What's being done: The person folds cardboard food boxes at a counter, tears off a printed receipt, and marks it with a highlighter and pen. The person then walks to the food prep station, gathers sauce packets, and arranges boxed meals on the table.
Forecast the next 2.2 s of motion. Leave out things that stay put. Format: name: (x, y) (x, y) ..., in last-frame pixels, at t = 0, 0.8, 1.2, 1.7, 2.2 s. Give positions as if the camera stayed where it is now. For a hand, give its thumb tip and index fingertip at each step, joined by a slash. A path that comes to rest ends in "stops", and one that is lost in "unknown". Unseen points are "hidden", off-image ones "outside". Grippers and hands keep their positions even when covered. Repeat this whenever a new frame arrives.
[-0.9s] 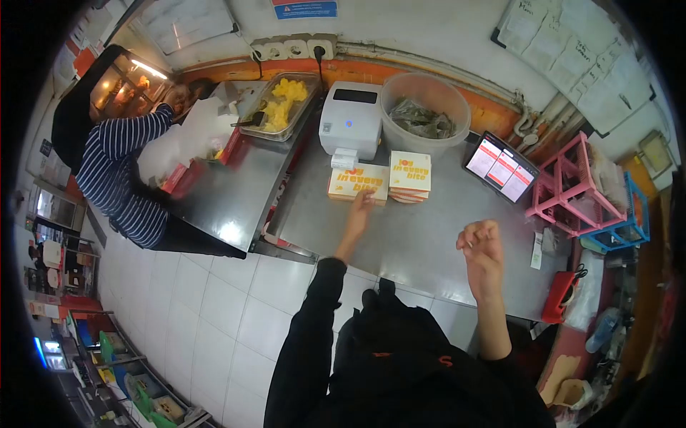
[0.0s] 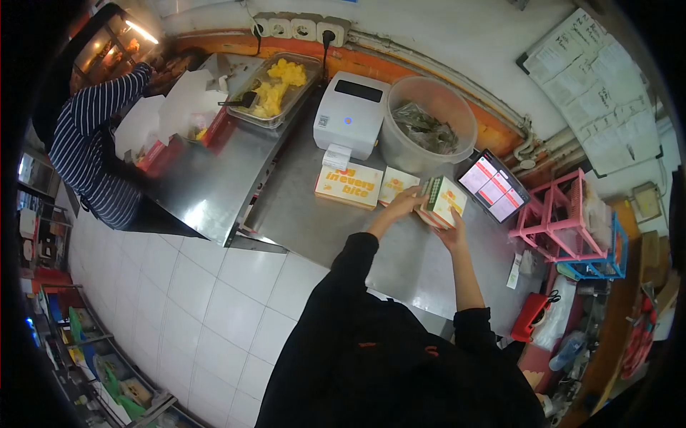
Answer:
large printed food box: (348, 184) (347, 194) (354, 207) (428, 191) (414, 193)
small printed food box: (445, 200) (439, 202) (452, 212) (481, 216) (432, 189)
small printed food box: (430, 211) (428, 209) (445, 211) stops
left hand: (429, 195)/(420, 184) (330, 197)/(306, 185) (335, 207)/(334, 203) (411, 188)/(400, 181) (381, 202)/(371, 198)
right hand: (453, 204)/(445, 200) (441, 206)/(444, 205) (458, 215)/(452, 213) (489, 222)/(482, 218) (441, 191)/(448, 192)

